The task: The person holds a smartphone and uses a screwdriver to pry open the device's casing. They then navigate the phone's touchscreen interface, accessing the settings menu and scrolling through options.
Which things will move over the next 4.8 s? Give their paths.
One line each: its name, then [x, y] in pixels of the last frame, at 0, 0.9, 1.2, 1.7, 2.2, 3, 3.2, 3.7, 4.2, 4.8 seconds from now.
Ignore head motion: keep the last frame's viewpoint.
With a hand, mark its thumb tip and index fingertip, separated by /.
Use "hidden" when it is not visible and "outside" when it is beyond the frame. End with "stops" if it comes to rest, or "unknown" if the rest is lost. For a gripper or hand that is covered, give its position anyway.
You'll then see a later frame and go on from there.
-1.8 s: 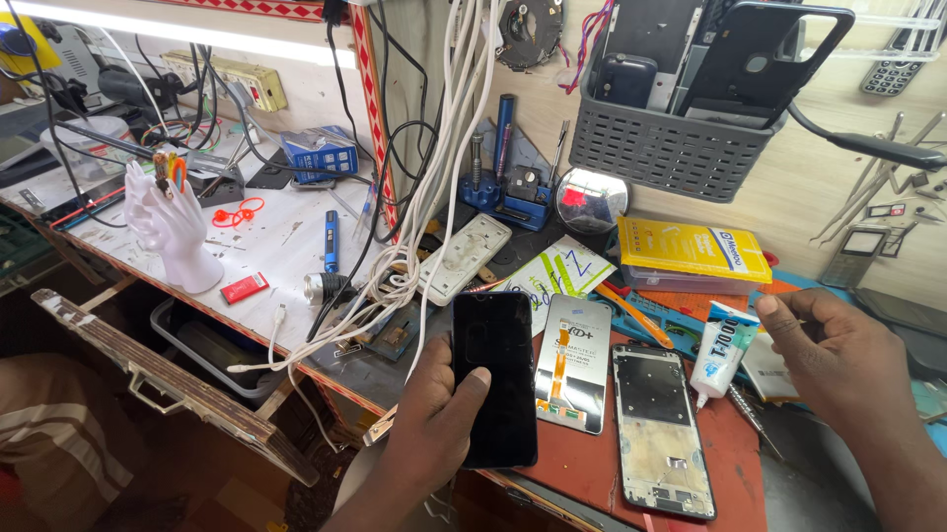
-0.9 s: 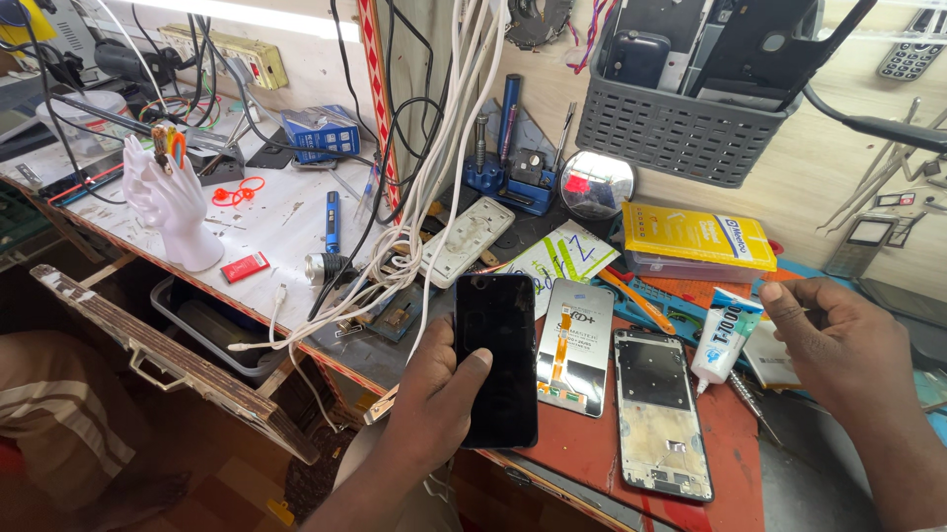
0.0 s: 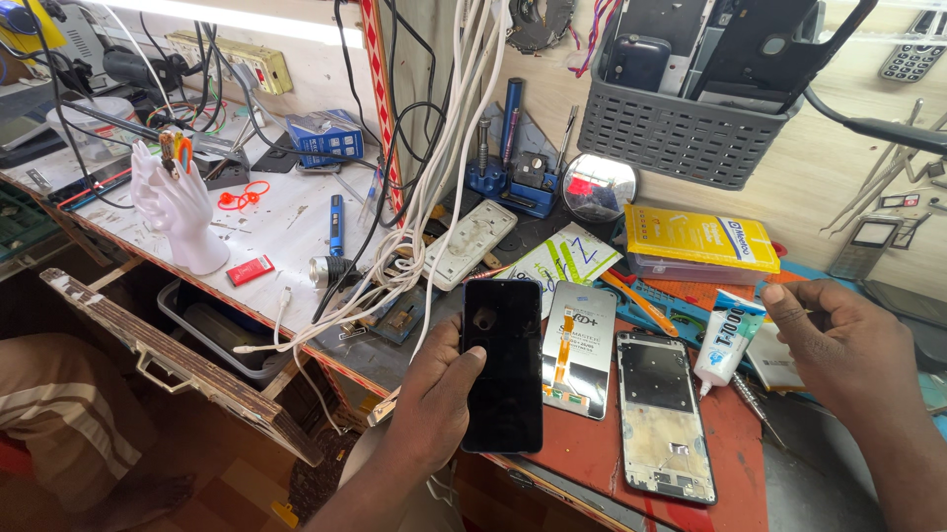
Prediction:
blue smartphone with black screen: [502, 366] [500, 365] [492, 369] [478, 357] [476, 363] [477, 363] [470, 360] [480, 358] [501, 357] [519, 360]
left hand: [477, 354]/[495, 322] [478, 346]/[495, 314] [471, 339]/[496, 316] [499, 366]/[472, 297] [498, 371]/[472, 299] [496, 371]/[474, 295] [491, 367]/[468, 290] [491, 367]/[479, 291] [543, 393]/[464, 287] [555, 413]/[472, 299]
right hand: [766, 295]/[786, 302] [764, 295]/[784, 303] [766, 293]/[789, 304] [763, 296]/[783, 305] [763, 298]/[784, 308] [765, 297]/[781, 301] [748, 297]/[759, 307] [728, 301]/[751, 309] [768, 297]/[781, 304] [754, 291]/[773, 295]

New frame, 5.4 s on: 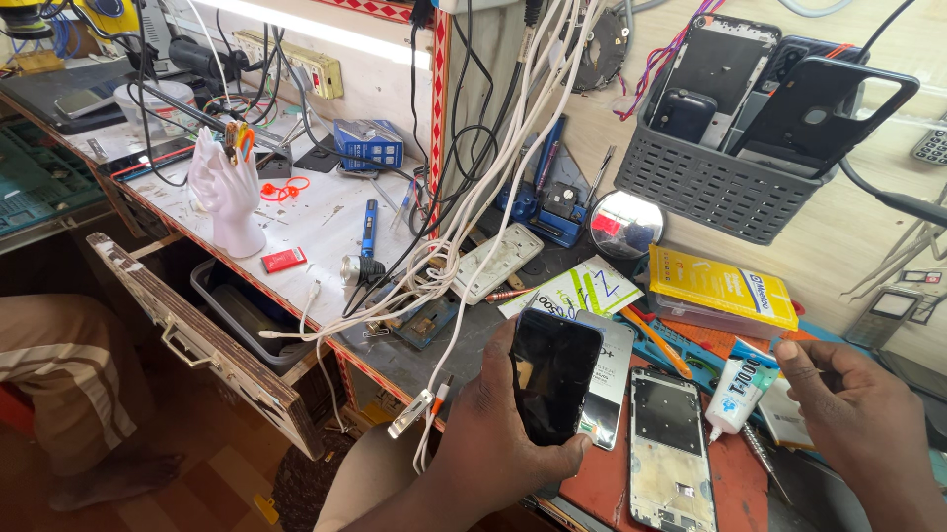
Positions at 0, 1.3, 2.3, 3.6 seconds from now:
blue smartphone with black screen: [552, 383] [560, 402] stops
small black and silver corded lamp: [363, 272] [363, 272] [297, 225] [304, 237]
left hand: [582, 440]/[511, 316] [424, 329]/[411, 297] [306, 249]/[284, 208] [337, 253]/[296, 213]
right hand: [782, 351]/[801, 362] [780, 346]/[797, 350] [789, 355]/[803, 359] [815, 367]/[814, 379]

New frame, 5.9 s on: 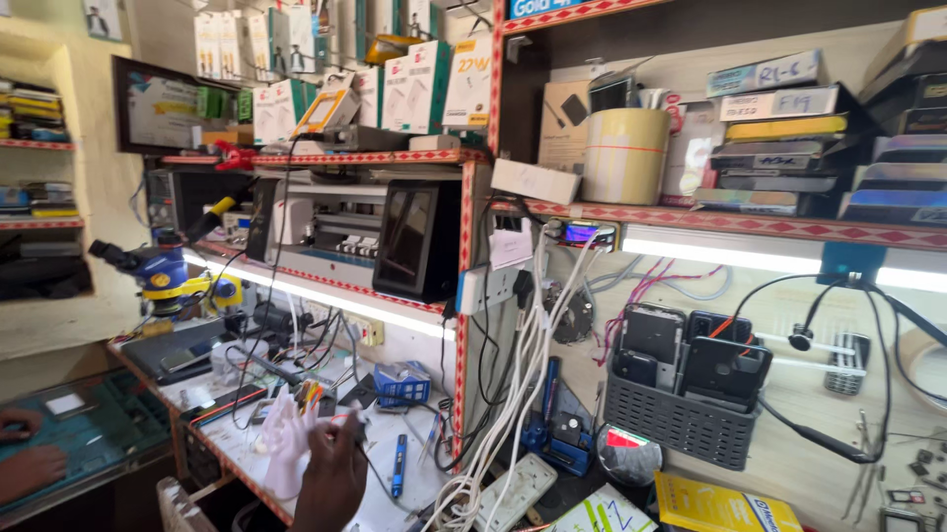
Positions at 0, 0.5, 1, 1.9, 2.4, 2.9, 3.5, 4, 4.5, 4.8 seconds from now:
small black and silver corded lamp: [346, 427] [402, 98] hidden hidden hidden hidden hidden hidden hidden hidden
left hand: [359, 442]/[350, 402] [424, 111]/[396, 86] [421, 118]/[423, 92] [356, 426]/[341, 433] [348, 457]/[334, 467] stops

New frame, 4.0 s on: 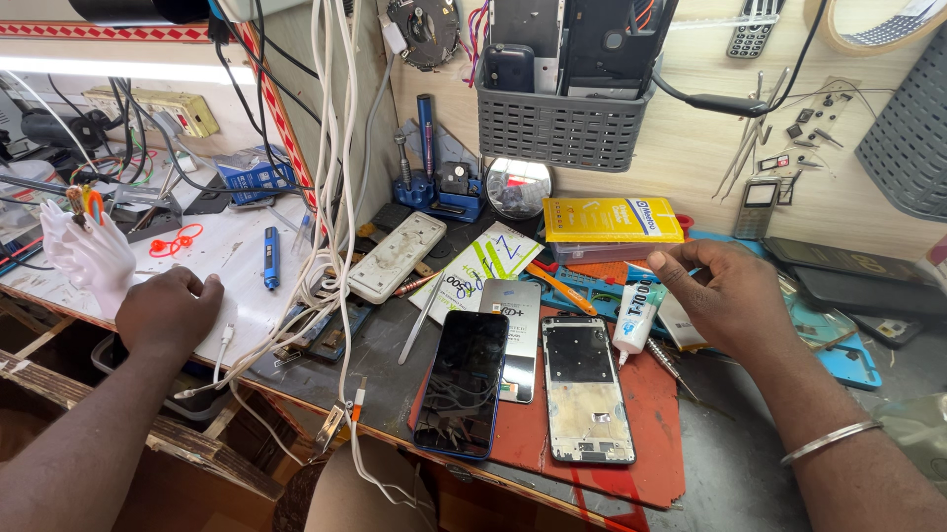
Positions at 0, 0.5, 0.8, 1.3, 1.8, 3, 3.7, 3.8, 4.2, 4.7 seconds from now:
blue smartphone with black screen: [462, 384] [462, 384] [462, 384] [462, 384] [462, 384] [462, 384] [490, 374] [489, 375] [467, 371] [552, 240]
silver precision screwdriver: [664, 362] [664, 362] [664, 362] [664, 362] [664, 362] [664, 362] [664, 362] [664, 362] [664, 362] [685, 370]
left hand: [215, 284]/[199, 299] [215, 284]/[198, 297] [216, 284]/[198, 297] [216, 284]/[199, 298] [216, 285]/[199, 299] [215, 284]/[199, 299] [512, 409]/[451, 333] [528, 414]/[457, 318] [489, 398]/[418, 313] [577, 262]/[541, 193]
right hand: [650, 260]/[671, 260] [650, 261]/[670, 260] [649, 262]/[671, 259] [649, 262]/[668, 259] [648, 262]/[669, 261] [647, 261]/[668, 259] [674, 270]/[692, 266] [679, 270]/[695, 267] [651, 264]/[669, 262] [658, 378]/[680, 360]

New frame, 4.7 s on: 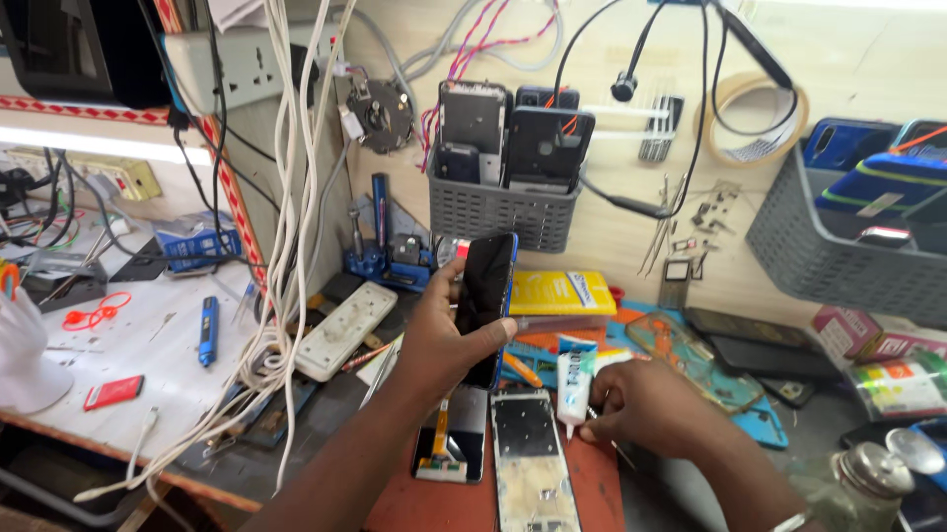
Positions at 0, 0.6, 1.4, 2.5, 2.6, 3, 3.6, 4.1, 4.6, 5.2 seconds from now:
blue smartphone with black screen: [485, 310] [474, 326] [478, 315] [489, 343] stops
silver precision screwdriver: [605, 429] [600, 314] [526, 383] [546, 367] stops
left hand: [508, 329]/[476, 263] [486, 341]/[469, 278] [505, 341]/[464, 270] [505, 368]/[485, 278] [505, 368]/[484, 278] [505, 368]/[483, 278] [505, 364]/[472, 277] [507, 363]/[464, 278] [505, 364]/[457, 282] [505, 365]/[453, 283]
right hand: [585, 434]/[604, 416] [593, 337]/[613, 330] [518, 378]/[519, 354] [523, 368]/[520, 341] [525, 368]/[521, 342] [522, 366]/[518, 344] [520, 363]/[521, 341] [524, 363]/[524, 341] stops

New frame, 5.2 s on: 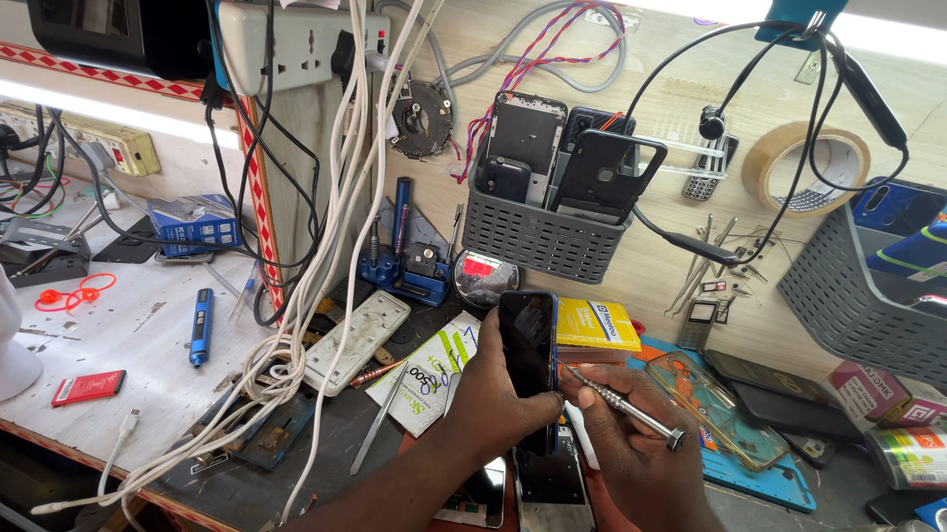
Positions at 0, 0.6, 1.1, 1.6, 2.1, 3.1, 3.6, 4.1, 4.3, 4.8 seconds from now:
blue smartphone with black screen: [531, 371] [530, 370] [530, 370] [532, 366] [536, 350] [531, 354] [543, 376] stops
silver precision screwdriver: [630, 409] [631, 408] [630, 408] [634, 408] [611, 409] [612, 415] [632, 409] [634, 414] stops
left hand: [559, 400]/[503, 302] [559, 399]/[501, 304] [559, 400]/[502, 304] [565, 397]/[501, 298] [533, 363]/[514, 288] [542, 346]/[552, 344] [552, 367]/[557, 378] stops
right hand: [588, 399]/[583, 374] [588, 397]/[584, 374] [588, 396]/[582, 374] [594, 394]/[590, 371] [572, 392]/[561, 381] [574, 396]/[560, 396] [589, 384]/[570, 392] [590, 387]/[573, 393] [597, 381]/[573, 389] [593, 380]/[571, 390]

